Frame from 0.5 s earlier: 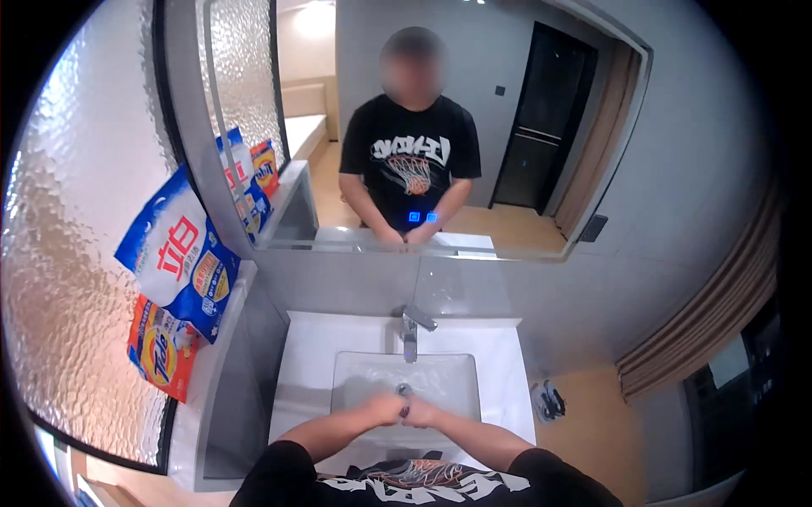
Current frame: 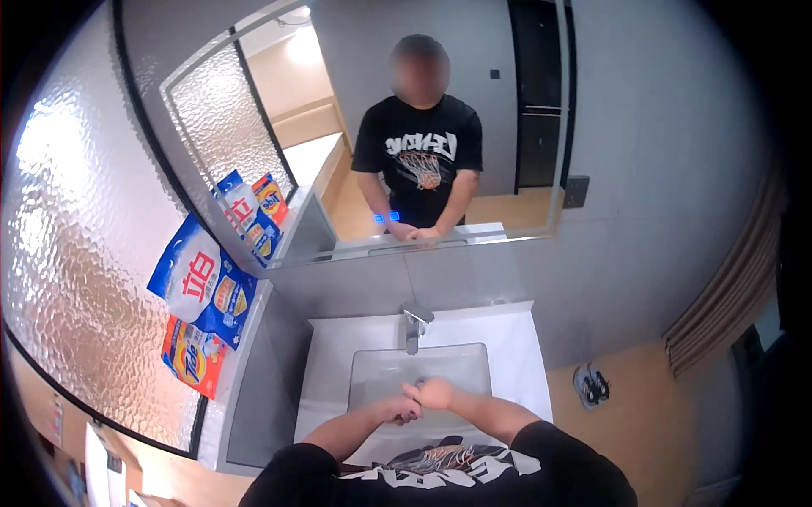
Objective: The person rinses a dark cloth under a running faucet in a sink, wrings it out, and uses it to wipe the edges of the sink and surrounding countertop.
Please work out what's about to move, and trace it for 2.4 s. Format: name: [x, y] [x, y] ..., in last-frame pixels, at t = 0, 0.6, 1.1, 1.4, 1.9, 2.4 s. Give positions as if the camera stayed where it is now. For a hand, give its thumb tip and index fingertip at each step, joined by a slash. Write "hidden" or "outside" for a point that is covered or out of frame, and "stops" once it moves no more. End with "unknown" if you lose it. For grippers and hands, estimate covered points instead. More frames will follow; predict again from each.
dark gray and purple cloth: [403, 417] [417, 408] [416, 412] [417, 396] [417, 373] [377, 383]
left hand: [420, 418]/[414, 416] [411, 403]/[409, 394] [409, 424]/[409, 413] [414, 409]/[413, 402] [422, 394]/[412, 377] [375, 391]/[385, 373]
right hand: [415, 401]/[403, 385] [415, 402]/[414, 400] [422, 414]/[421, 401] [425, 398]/[423, 381] [416, 381]/[424, 374] [424, 385]/[426, 356]

